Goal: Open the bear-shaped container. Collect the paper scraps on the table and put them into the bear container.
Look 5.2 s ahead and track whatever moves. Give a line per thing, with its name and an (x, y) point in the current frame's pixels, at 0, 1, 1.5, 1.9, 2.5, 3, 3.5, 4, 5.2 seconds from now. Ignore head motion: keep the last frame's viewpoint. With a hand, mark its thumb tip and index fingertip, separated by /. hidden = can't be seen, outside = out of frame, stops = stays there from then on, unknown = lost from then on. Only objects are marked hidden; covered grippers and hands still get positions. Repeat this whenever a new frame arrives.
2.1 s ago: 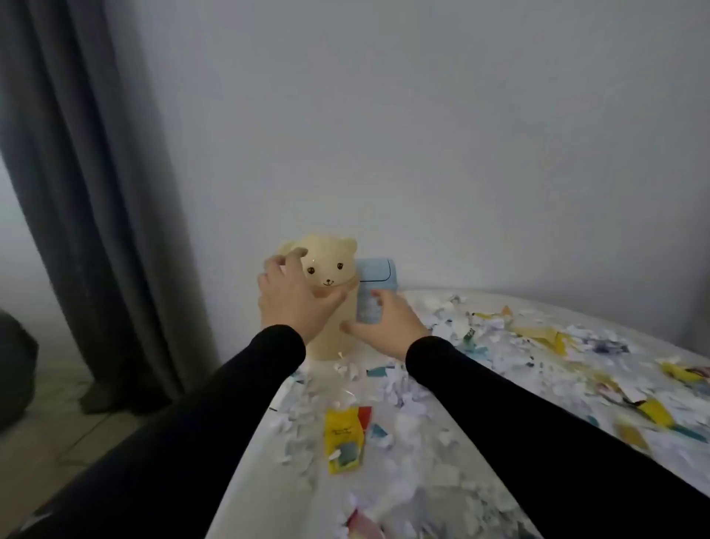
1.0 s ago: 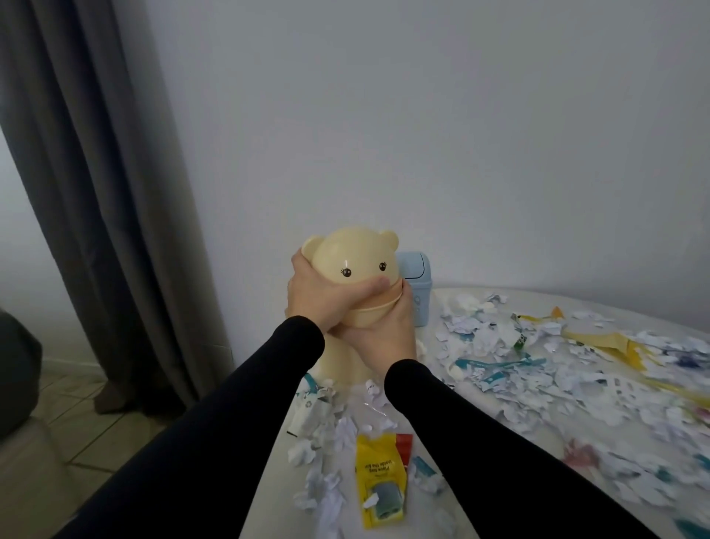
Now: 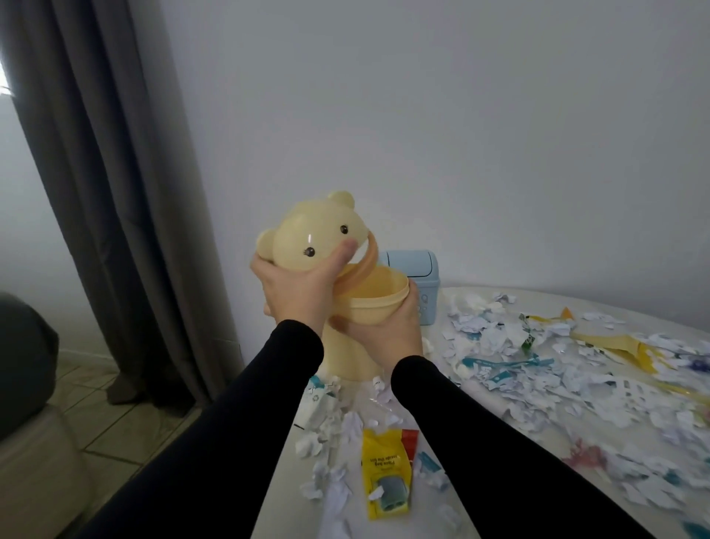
cream bear-head lid: (317, 240) (273, 350) (288, 363) (283, 373) stops
left hand: (354, 241)/(278, 242) (311, 348)/(229, 333) (339, 380)/(243, 350) (357, 376)/(327, 334) (412, 397)/(371, 393) (421, 401)/(374, 393) (419, 412)/(386, 409) (388, 454)/(357, 412) (484, 508)/(414, 415)
right hand: (325, 318)/(398, 273) (329, 321)/(405, 277) (334, 340)/(412, 286) (412, 352)/(424, 318) (412, 364)/(414, 367) (414, 367)/(409, 370) (401, 393)/(399, 392) (418, 437)/(410, 413) (471, 440)/(465, 398)

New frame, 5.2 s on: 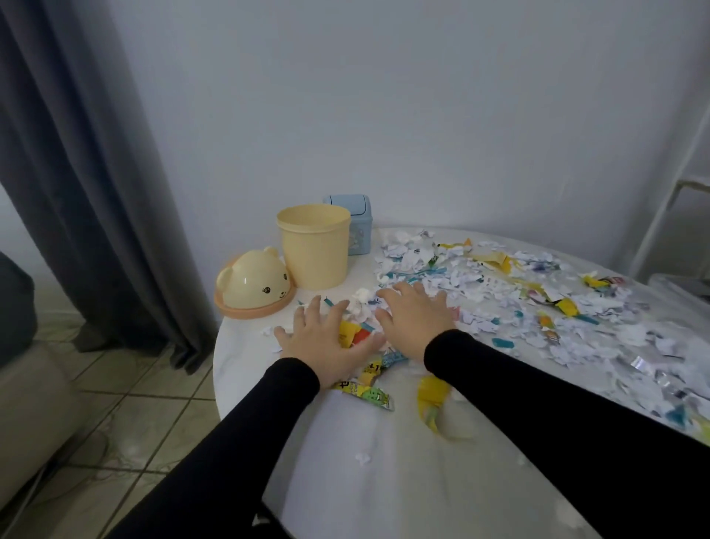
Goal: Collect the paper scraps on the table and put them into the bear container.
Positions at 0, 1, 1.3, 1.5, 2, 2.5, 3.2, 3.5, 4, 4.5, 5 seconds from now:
yellow packet with paper scraps: (353, 333) (356, 314) (360, 313) (358, 308) (343, 301) (345, 270) (330, 265) (332, 252) (313, 174) (306, 171) (310, 190)
left hand: (381, 333)/(346, 298) (375, 332)/(359, 290) (383, 326)/(367, 281) (378, 313)/(366, 299) (350, 302)/(355, 287) (352, 272)/(357, 265) (338, 269)/(342, 272) (338, 256)/(344, 255) (317, 176)/(322, 172) (311, 171)/(314, 164) (316, 194)/(318, 190)
right hand: (379, 305)/(379, 286) (351, 289)/(354, 291) (361, 290)/(360, 282) (362, 291)/(357, 276) (363, 298)/(371, 294) (383, 269)/(394, 286) (407, 255)/(411, 266) (388, 231)/(387, 257) (353, 165)/(350, 181) (330, 162)/(323, 179) (325, 184)/(321, 195)

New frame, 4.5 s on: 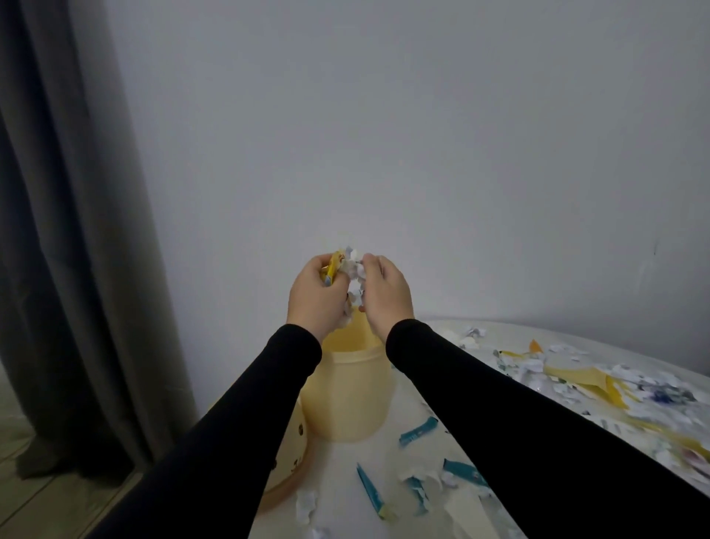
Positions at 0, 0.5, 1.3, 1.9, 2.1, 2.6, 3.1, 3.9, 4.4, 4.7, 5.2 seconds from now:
yellow packet with paper scraps: (336, 268) (339, 292) hidden hidden hidden hidden hidden hidden hidden hidden hidden
left hand: (342, 268)/(345, 257) (349, 298)/(351, 291) (346, 305)/(356, 291) (380, 466)/(362, 428) outside/(326, 488) outside/(388, 526) outside/(413, 522) outside outside outside/(435, 515) outside/(376, 470)
right hand: (368, 256)/(357, 277) (360, 284)/(353, 298) (352, 296)/(347, 279) (397, 402)/(397, 402) (365, 492)/(355, 460) (439, 531)/(423, 506) outside outside outside outside outside/(532, 458)

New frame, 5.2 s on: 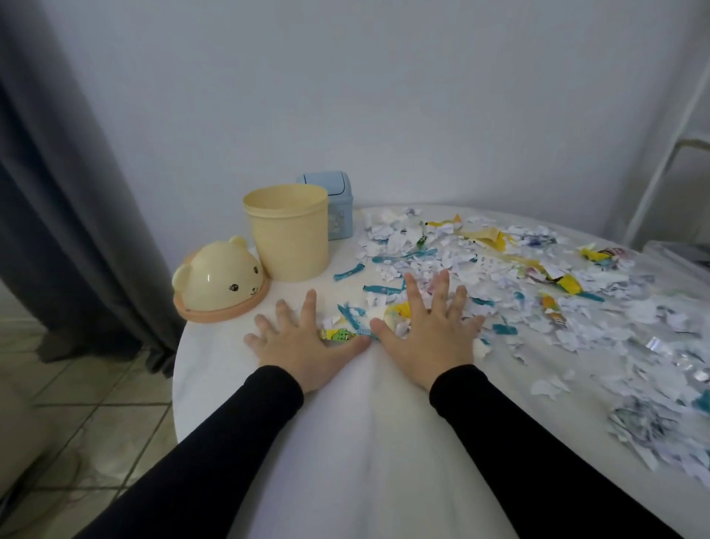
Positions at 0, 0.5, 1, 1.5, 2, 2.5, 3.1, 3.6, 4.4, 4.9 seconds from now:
long yellow-green candy wrapper: (333, 335) (351, 316) (353, 311) hidden hidden hidden hidden hidden hidden hidden
yellow wrapper with paper scraps: (399, 311) (393, 305) (389, 294) (410, 298) (411, 289) (440, 260) (402, 202) (332, 117) (285, 160) hidden
teal printed wrapper strip: (355, 322) (352, 304) (365, 311) (377, 318) (374, 309) (377, 283) (347, 283) (294, 175) (275, 166) hidden
left hand: (369, 337)/(310, 287) (381, 318)/(368, 262) (374, 305)/(369, 284) (398, 321)/(395, 275) (393, 309)/(383, 300) (367, 279)/(351, 295) (340, 254)/(331, 262) (280, 143)/(291, 144) (261, 145)/(271, 156) (281, 153)/(290, 165)
right hand: (375, 317)/(412, 267) (382, 300)/(395, 263) (373, 287)/(386, 285) (397, 299)/(424, 271) (407, 293)/(407, 266) (426, 264)/(432, 246) (392, 232)/(407, 238) (328, 148)/(331, 168) (285, 180)/(294, 192) (287, 175)/(287, 186)

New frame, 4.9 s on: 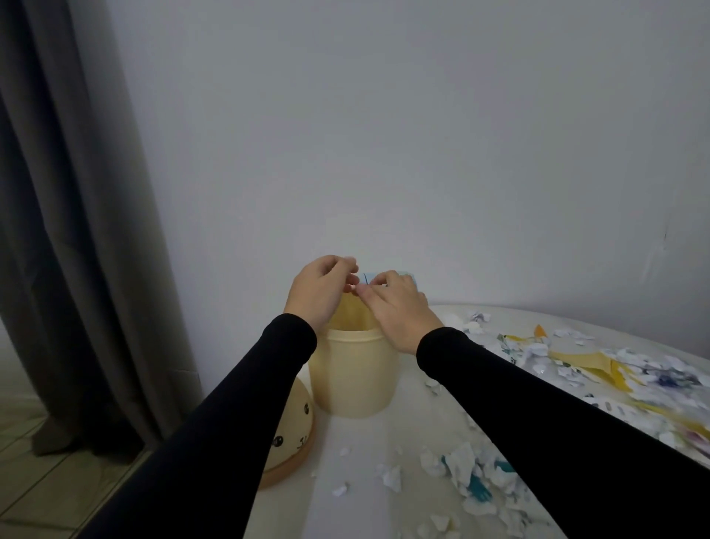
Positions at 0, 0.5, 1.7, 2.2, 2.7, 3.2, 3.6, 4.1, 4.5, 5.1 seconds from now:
handful of white and teal paper scraps: (473, 480) (473, 480) (473, 480) (493, 501) (467, 460) (451, 472) (473, 471) (467, 479) (471, 480) (422, 385)
handful of white paper scraps: hidden hidden (532, 473) (570, 485) (530, 467) (555, 482) (527, 480) (544, 485) (536, 480) (515, 381)
left hand: (351, 259)/(359, 271) (359, 264)/(372, 269) (437, 480)/(395, 437) outside/(485, 442) (477, 467)/(482, 450) (488, 484)/(459, 419) (497, 483)/(475, 474) (484, 472)/(464, 500) (488, 472)/(466, 486) (446, 382)/(431, 412)
right hand: (356, 285)/(352, 293) (346, 335)/(383, 274) (481, 507)/(493, 459) (526, 502)/(550, 448) (529, 475)/(516, 435) (491, 513)/(519, 435) (517, 469)/(510, 452) (528, 460)/(542, 487) (522, 459)/(525, 458) (502, 368)/(521, 408)

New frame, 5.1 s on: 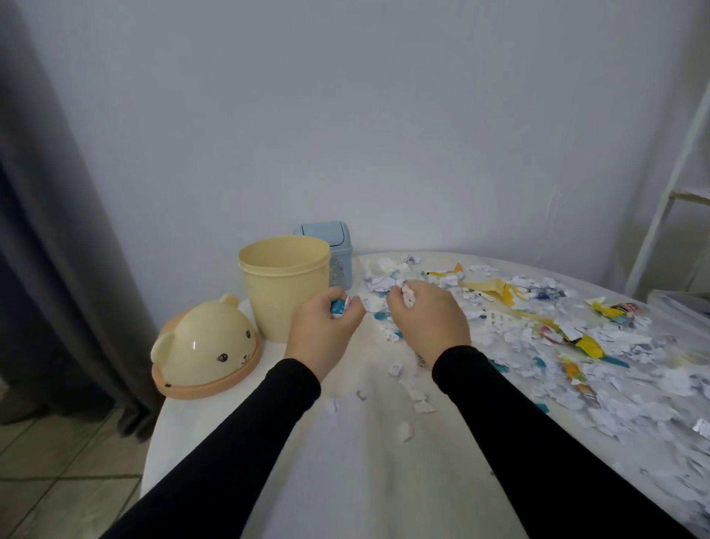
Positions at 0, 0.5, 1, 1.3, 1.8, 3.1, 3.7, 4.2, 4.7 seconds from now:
handful of white and teal paper scraps: (339, 306) (279, 204) (268, 212) (266, 214) (286, 228) hidden hidden hidden hidden
handful of white paper scraps: (407, 295) (332, 193) (302, 205) (291, 232) (300, 252) hidden hidden hidden hidden
left hand: (355, 300)/(342, 322) (291, 199)/(283, 218) (278, 206)/(274, 226) (279, 205)/(277, 223) (281, 206)/(286, 222) (361, 377)/(340, 349) (415, 398)/(425, 369) (578, 479)/(501, 392) outside/(649, 436)
right hand: (399, 286)/(410, 313) (319, 183)/(332, 206) (291, 194)/(295, 216) (282, 229)/(284, 246) (287, 207)/(282, 229) (345, 353)/(341, 350) (448, 418)/(435, 394) (597, 455)/(594, 406) outside

